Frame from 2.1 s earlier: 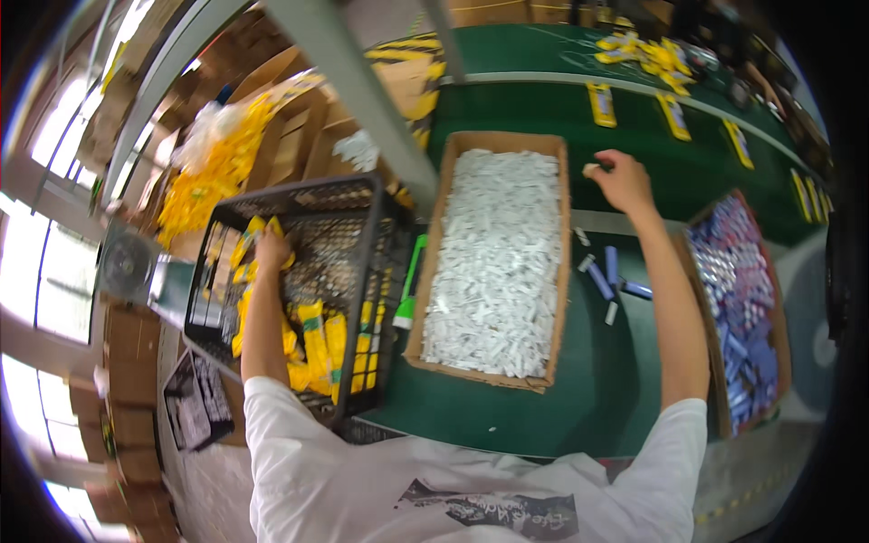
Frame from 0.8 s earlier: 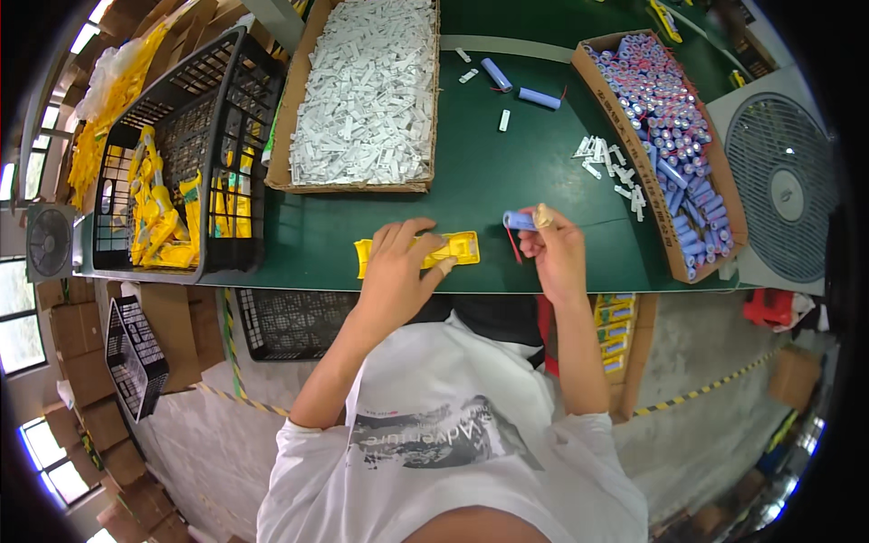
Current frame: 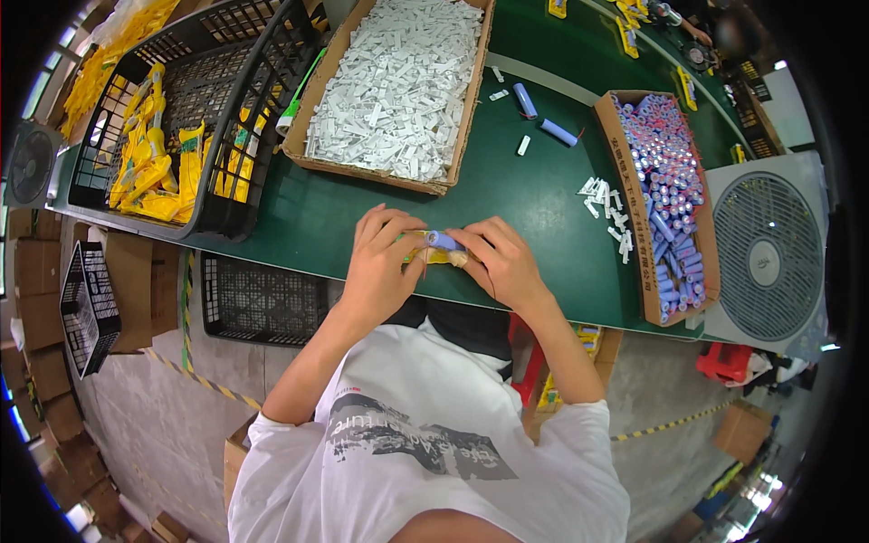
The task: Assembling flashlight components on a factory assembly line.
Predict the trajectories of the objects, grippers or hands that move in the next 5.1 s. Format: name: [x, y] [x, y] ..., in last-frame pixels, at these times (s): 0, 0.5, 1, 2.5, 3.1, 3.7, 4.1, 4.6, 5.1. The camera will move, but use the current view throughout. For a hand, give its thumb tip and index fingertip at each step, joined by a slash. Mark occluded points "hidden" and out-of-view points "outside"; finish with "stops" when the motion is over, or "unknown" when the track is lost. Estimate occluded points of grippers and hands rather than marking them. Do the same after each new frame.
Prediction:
yellow flashlight housing: [422, 252] [404, 250] [404, 248] [406, 246] [410, 250] [407, 252] [407, 251] [406, 256] [425, 257]
purple battery with wires: [444, 242] [437, 247] [429, 254] [435, 246] [436, 250] [433, 251] [434, 249] [435, 254] [445, 258]
small white plastic strip: [523, 145] [523, 145] [523, 145] [500, 240] [483, 246] [479, 237] [480, 249] hidden hidden
left hand: [420, 250]/[421, 243] [414, 258]/[411, 250] [403, 256]/[400, 252] [409, 260]/[402, 250] [411, 266]/[404, 254] [408, 268]/[407, 254] [409, 269]/[416, 256] [415, 273]/[421, 260] [407, 278]/[414, 267]
right hand: [457, 260]/[453, 235] [447, 263]/[435, 236] [446, 269]/[430, 241] [511, 247]/[512, 238] [495, 256]/[490, 244] [486, 230]/[490, 221] [491, 244]/[488, 237] [485, 250]/[481, 242] [485, 261]/[478, 243]

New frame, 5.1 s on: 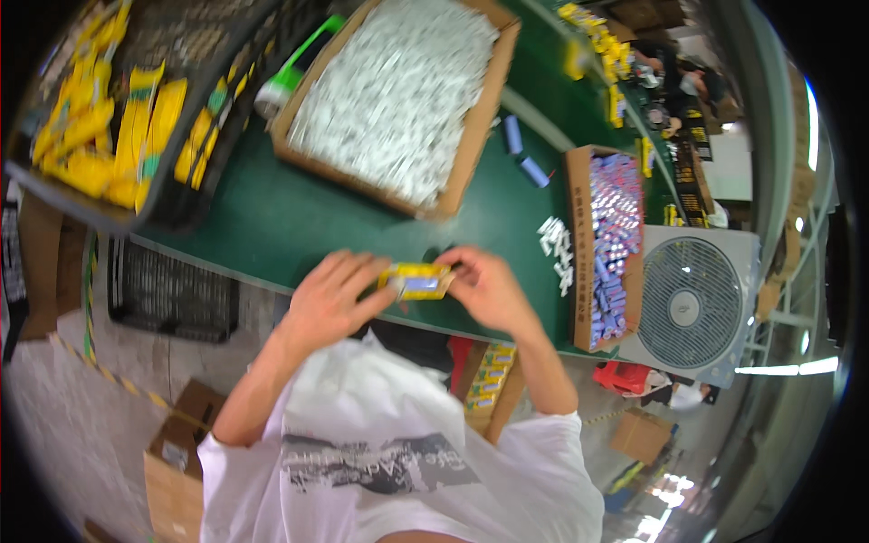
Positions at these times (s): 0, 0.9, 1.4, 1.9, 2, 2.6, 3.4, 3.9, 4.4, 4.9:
yellow flashlight housing: [403, 281] [557, 44] [546, 31] [546, 31] [546, 31] [546, 31] hidden hidden hidden hidden
yellow flashlight housing: hidden hidden hidden hidden hidden outside [387, 276] stops
purple battery with wires: [421, 284] [560, 51] [548, 33] [548, 33] [548, 33] [548, 33] hidden hidden hidden hidden
purple battery with wires: [535, 172] [535, 172] [535, 172] [535, 172] [535, 172] [535, 172] [517, 252] [532, 315] [462, 284] [443, 274]
left hand: [375, 297]/[387, 288] [342, 295]/[344, 284] [83, 264]/[73, 254] [111, 75]/[103, 56] [118, 70]/[109, 54] outside [302, 236]/[333, 216] [421, 305]/[429, 278] [420, 298]/[419, 286] [419, 307]/[415, 294]
right hand: [447, 285]/[441, 265] [560, 65]/[556, 65] [530, 47]/[527, 49] [531, 123]/[524, 109] [525, 174]/[523, 158] [485, 239]/[488, 223] [526, 234]/[526, 224] [527, 300]/[531, 281] [464, 302]/[477, 286] [459, 290]/[462, 280]

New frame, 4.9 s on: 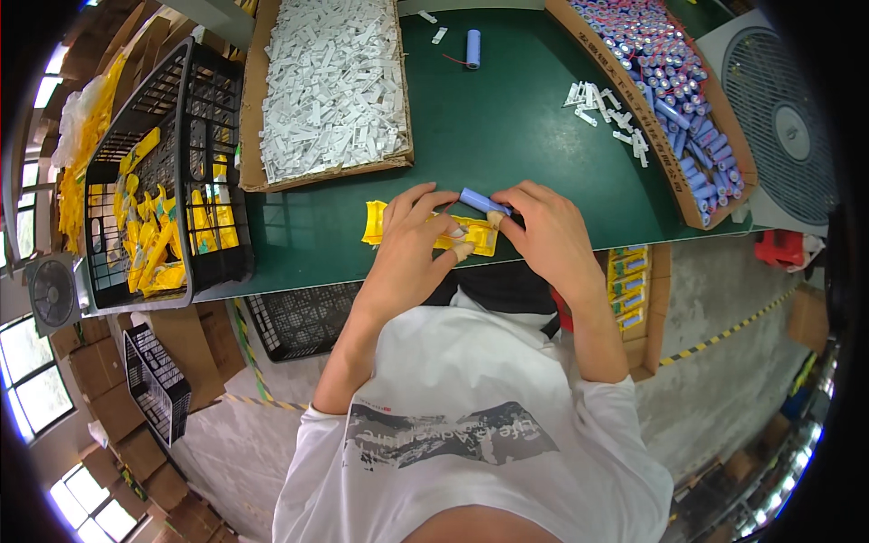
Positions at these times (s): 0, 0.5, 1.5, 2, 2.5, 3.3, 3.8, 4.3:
purple battery with wires: [483, 204] [498, 184] [452, 212] [451, 214] [445, 222] [439, 224] [452, 217] [452, 217]
small white plastic strip: hidden hidden hidden hidden hidden hidden [549, 223] [548, 266]
left hand: [463, 249]/[452, 238] [452, 230]/[447, 227] [416, 224]/[416, 215] [413, 220]/[414, 213] [409, 238]/[408, 228] [390, 253]/[380, 238] [501, 310]/[504, 290] [530, 278]/[528, 268]
right hand: [501, 214]/[502, 201] [509, 205]/[509, 182] [467, 234]/[443, 211] [455, 238]/[442, 215] [445, 250]/[434, 223] [581, 176]/[593, 140] [560, 253]/[552, 226] [554, 272]/[557, 259]

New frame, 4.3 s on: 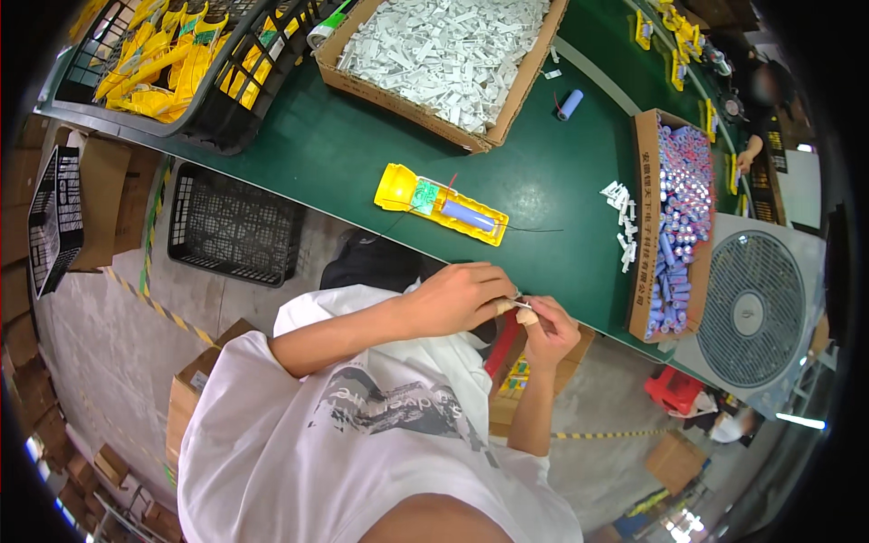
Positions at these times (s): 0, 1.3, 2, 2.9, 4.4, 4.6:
yellow flashlight housing: [441, 205] [445, 210] [444, 211] [596, 161] outside outside
purple battery with wires: [468, 216] [475, 220] [475, 220] [616, 193] outside outside
small white plastic strip: [520, 304] [503, 234] hidden hidden hidden hidden
black plastic crate of yellow housings: [183, 57] [183, 57] [183, 57] [183, 57] [204, 33] [210, 27]
left hand: [502, 306]/[506, 298] [465, 252]/[472, 243] [465, 260]/[475, 242] [454, 257]/[459, 254] [85, 103]/[92, 110] [96, 91]/[98, 95]
right hand: [518, 312]/[527, 302] [516, 231]/[510, 222] [516, 234]/[509, 213] [608, 222]/[608, 202] unknown

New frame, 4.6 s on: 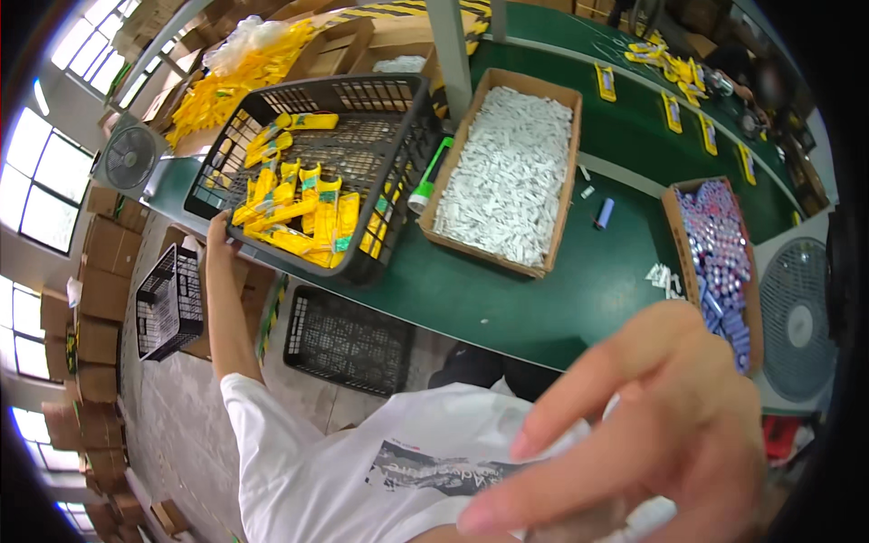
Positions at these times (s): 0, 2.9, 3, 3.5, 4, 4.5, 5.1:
yellow flashlight housing: hidden hidden hidden [354, 116] [547, 308] [572, 321] [568, 318]
purple battery with wires: [604, 213] [612, 225] [610, 249] [624, 302] [628, 310] [625, 326] [599, 326]
left hand: [224, 211]/[226, 214] [354, 121]/[358, 95] [371, 132]/[383, 104] [346, 125]/[362, 98] [539, 325]/[562, 310] [579, 329]/[581, 320] [573, 327]/[575, 322]
right hand: [495, 503]/[470, 512] [605, 225]/[615, 217] [604, 250]/[614, 241] [627, 307]/[619, 300] [599, 314]/[603, 300] [605, 337]/[612, 318] [592, 342]/[596, 322]

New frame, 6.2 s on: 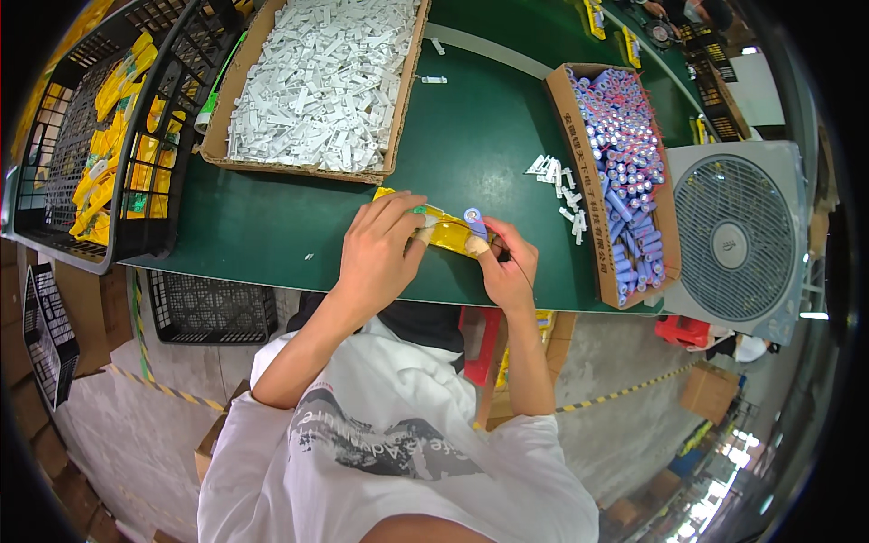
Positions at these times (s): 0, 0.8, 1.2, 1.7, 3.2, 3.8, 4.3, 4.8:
purple battery with wires: [477, 224] [478, 222] [478, 221] [475, 220] [481, 220] [451, 241] [441, 242] [435, 239]
left hand: [424, 231]/[418, 225] [416, 242]/[418, 232] [416, 242]/[408, 231] [408, 241]/[405, 229] [429, 258]/[427, 237] [420, 237]/[414, 229] [414, 236]/[409, 229] [406, 236]/[408, 225]
right hand: [473, 240]/[479, 219] [474, 239]/[480, 218] [473, 237]/[480, 217] [472, 238]/[478, 215] [475, 240]/[481, 214] [456, 260]/[461, 236] [443, 259]/[446, 236] [440, 256]/[438, 226]

